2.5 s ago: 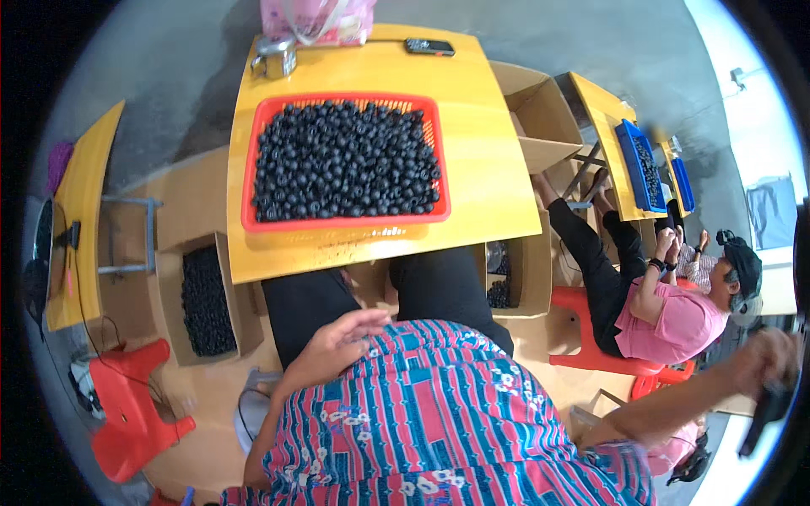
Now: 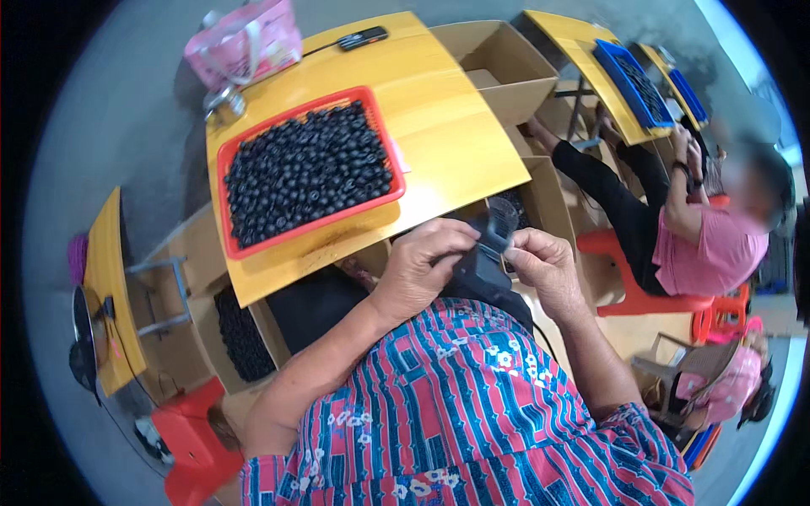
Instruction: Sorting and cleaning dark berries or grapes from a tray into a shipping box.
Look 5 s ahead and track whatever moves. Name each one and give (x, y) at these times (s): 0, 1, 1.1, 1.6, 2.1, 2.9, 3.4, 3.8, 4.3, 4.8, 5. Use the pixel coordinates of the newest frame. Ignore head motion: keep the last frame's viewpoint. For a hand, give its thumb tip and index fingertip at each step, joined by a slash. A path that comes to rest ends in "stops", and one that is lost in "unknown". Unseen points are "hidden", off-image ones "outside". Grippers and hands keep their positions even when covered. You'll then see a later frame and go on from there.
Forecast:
black strap-on wrist camera: (487, 250) (468, 232) (469, 232) (477, 234) (474, 235) (509, 245) (502, 251) (516, 283) (530, 277) (524, 255) (523, 270)
left hand: (461, 258)/(469, 246) (472, 251)/(459, 222) (473, 249)/(461, 222) (466, 253)/(478, 229) (472, 248)/(480, 240) (497, 265)/(501, 252) (484, 269)/(498, 257) (498, 291)/(517, 279) (518, 292)/(523, 286) (488, 259)/(513, 254) (483, 242)/(505, 225)
right hand: (510, 250)/(503, 255) (481, 231)/(457, 195) (483, 231)/(457, 199) (474, 229)/(450, 187) (459, 215)/(437, 148) (451, 142)/(469, 96) (387, 192)/(364, 179) (422, 51)/(403, 33) (364, 229)/(355, 220) (413, 57)/(368, 81) (321, 158)/(322, 167)

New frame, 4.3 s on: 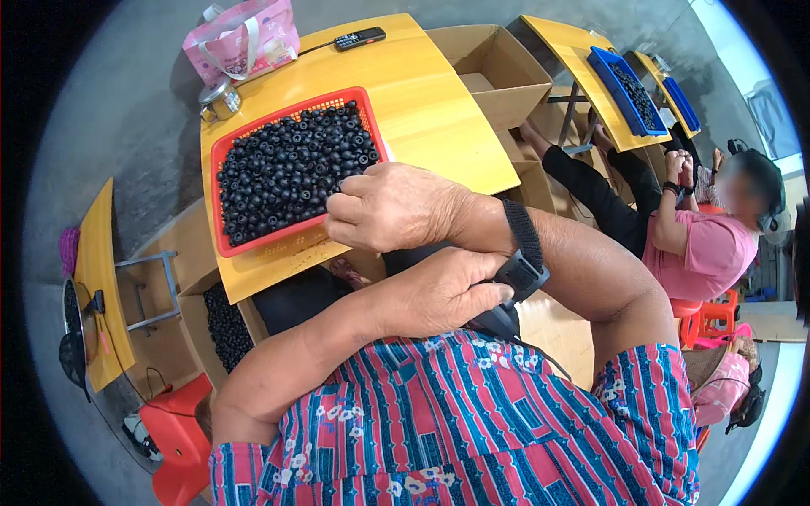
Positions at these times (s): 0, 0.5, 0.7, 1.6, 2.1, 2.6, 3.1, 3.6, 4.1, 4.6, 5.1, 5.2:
black strap-on wrist camera: (519, 277) (513, 256) (511, 270) (486, 332) (510, 240) (583, 272) (605, 242) (496, 284) (471, 320) (412, 324) (419, 314) (419, 313)
black strap-on wrist camera: hidden hidden hidden hidden hidden hidden hidden (146, 408) (168, 359) (190, 341) (207, 299) (204, 305)
left hand: (506, 291)/(512, 286) (478, 258)/(502, 254) (473, 242)/(495, 226) (481, 273)/(485, 249) (408, 257)/(419, 196) (296, 368)/(286, 330) (190, 359)/(184, 336) (211, 417)/(214, 405) (195, 350)/(171, 349) (228, 324)/(209, 276) (305, 332)/(283, 288) (312, 349)/(298, 304)
right hand: (357, 226)/(349, 218) (413, 61)/(369, 82) (321, 154)/(321, 162) (221, 281)/(235, 292) (317, 109)/(308, 110) (553, 75)/(528, 79) (540, 49)/(515, 57) (383, 153)/(385, 161) (351, 248)/(349, 248) (286, 293)/(267, 268) (284, 279)/(279, 270) (287, 285)/(279, 273)

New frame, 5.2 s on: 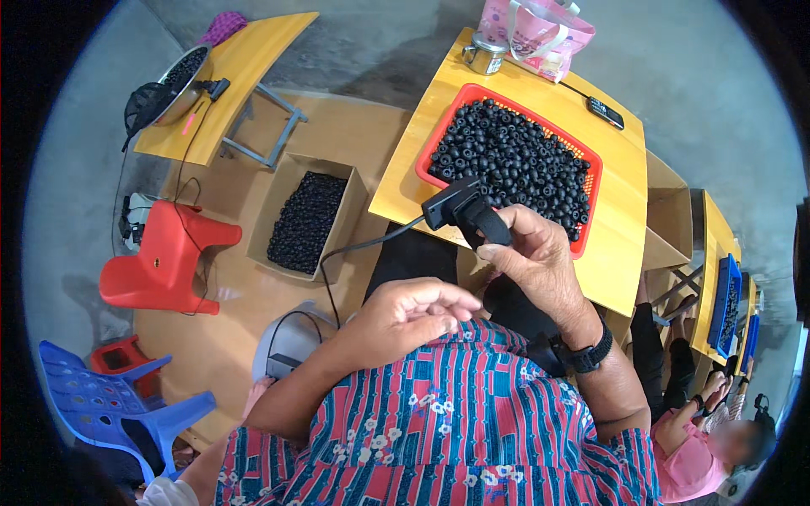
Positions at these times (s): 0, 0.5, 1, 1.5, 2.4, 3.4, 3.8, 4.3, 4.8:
black strap-on wrist camera: (572, 357) (557, 363) (554, 362) (543, 365) (538, 363) (528, 345) (529, 354) (515, 367) (499, 337)
black strap-on wrist camera: (461, 209) (425, 206) (396, 198) (370, 195) (329, 202) (347, 243) (345, 228) (349, 243) (330, 280)
left hand: (450, 315)/(468, 271) (451, 278)/(462, 222) (430, 264)/(454, 221) (451, 272)/(469, 217) (463, 223)/(352, 99) (497, 82)/(519, 70) (490, 132)/(496, 112) (460, 123)/(475, 114) (469, 120)/(492, 115)
right hand: (484, 252)/(484, 236) (460, 287)/(463, 255) (458, 275)/(457, 257) (440, 288)/(432, 278) (419, 295)/(430, 276) (410, 300)/(398, 257) (422, 301)/(412, 270) (433, 275)/(426, 262) (390, 273)/(368, 229)

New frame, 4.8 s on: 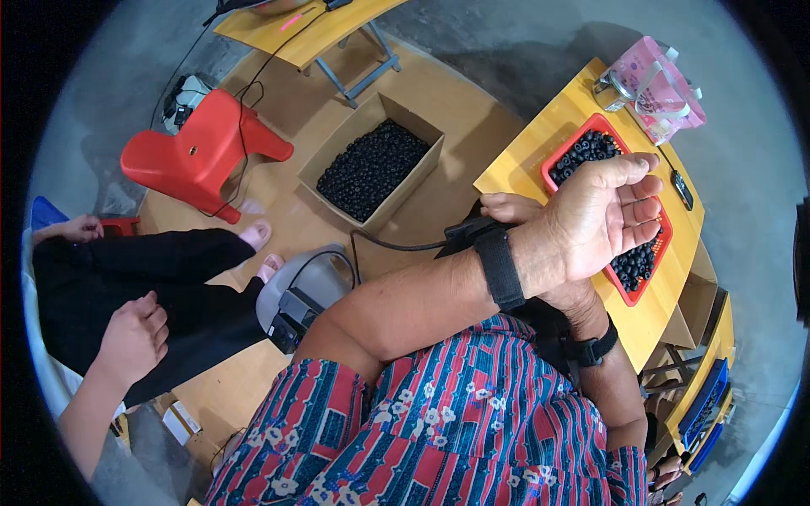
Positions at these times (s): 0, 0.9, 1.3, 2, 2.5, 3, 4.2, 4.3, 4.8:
black strap-on wrist camera: (578, 352) (577, 363) (579, 364) (563, 330) (565, 326) (553, 332) (563, 347) (579, 347) (581, 346)
black strap-on wrist camera: (483, 243) (465, 221) (451, 264) (491, 264) (511, 315) (459, 250) (435, 231) (426, 229) (441, 239)
left hand: (640, 162)/(652, 166) (592, 140)/(595, 136) (590, 91)/(586, 83) (583, 114)/(585, 117) (671, 161)/(667, 134) (554, 136)/(568, 125) (527, 128)/(538, 128) (524, 126)/(530, 120) (529, 155)/(526, 148)
right hand: (501, 255)/(492, 204) (466, 244)/(457, 239) (452, 296)/(438, 255) (505, 217)/(486, 214) (462, 244)/(434, 239) (455, 253)/(439, 237) (479, 218)/(454, 220) (511, 218)/(483, 218) (479, 262)/(453, 236)

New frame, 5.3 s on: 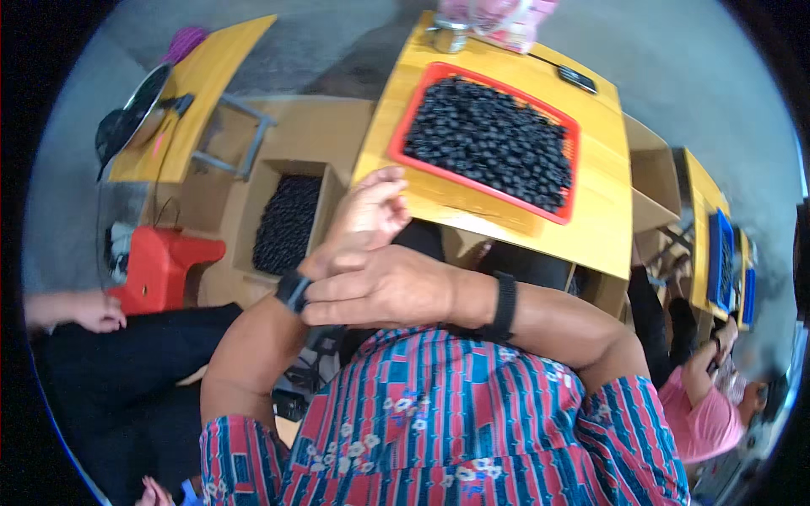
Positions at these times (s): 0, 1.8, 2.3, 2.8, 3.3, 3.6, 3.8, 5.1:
black strap-on wrist camera: (496, 323) (570, 270) (616, 291) (577, 281) (588, 272) (595, 281) (629, 329) (580, 361)
black strap-on wrist camera: (296, 296) (334, 331) (345, 324) (406, 327) (417, 318) (410, 323) (372, 320) (392, 247)
small knife with pink handle: hidden (558, 185) (627, 162) (581, 96) (464, 150) (565, 96) (618, 164) (552, 233)
left hand: (397, 179)/(396, 170) (425, 237)/(432, 234) (473, 255)/(483, 246) (577, 289)/(578, 275) (581, 288)/(585, 283) (577, 296)/(584, 279) (534, 288)/(544, 266) (484, 177)/(486, 166)
right hand: (354, 320)/(313, 313) (559, 189)/(565, 191) (630, 164)/(622, 155) (574, 102)/(566, 89) (504, 159)/(485, 135) (561, 108)/(548, 102) (614, 171)/(600, 155) (556, 243)/(540, 256)

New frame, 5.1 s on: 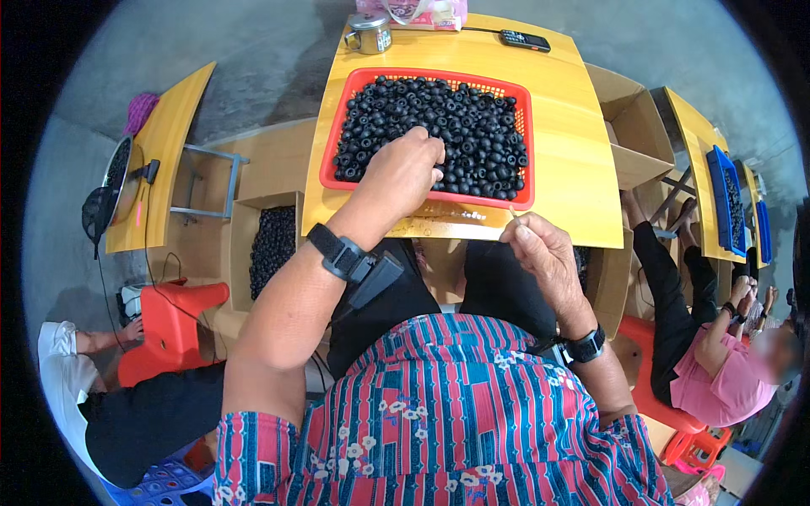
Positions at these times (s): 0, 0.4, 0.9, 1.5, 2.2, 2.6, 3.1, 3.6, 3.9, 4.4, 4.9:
black strap-on wrist camera: (572, 349) (575, 347) (571, 349) (538, 352) (540, 351) (539, 351) (536, 349) (531, 346) (533, 341) stops
black strap-on wrist camera: (359, 267) (360, 259) (296, 366) (309, 386) (313, 382) (313, 382) (315, 383) (318, 380) (318, 377) (312, 382) (312, 383)
small knife with pink handle: (515, 218) (527, 216) (509, 206) (436, 259) (437, 267) (436, 264) (460, 255) (451, 262) (459, 250) (429, 263) (431, 262)
small black berry-like ball: hidden hidden (402, 227) (399, 255) (413, 261) (413, 259) (411, 255) (416, 253) (413, 242) (412, 255) (412, 255)
left hand: (436, 173)/(435, 162) (433, 167)/(429, 157) (395, 230)/(402, 213) (391, 264)/(402, 245) (407, 273)/(415, 252) (411, 269)/(417, 257) (399, 260)/(416, 245) (405, 250)/(422, 238) (406, 247)/(417, 235) (409, 263)/(416, 248) (405, 267)/(416, 250)
right hand: (521, 228)/(509, 244) (525, 227)/(519, 242) (508, 218)/(500, 239) (444, 251)/(438, 258) (436, 285)/(440, 266) (438, 275)/(442, 257) (427, 276)/(418, 235) (426, 272)/(416, 239) (440, 270)/(437, 243) (434, 277)/(432, 249) (436, 277)/(434, 249)

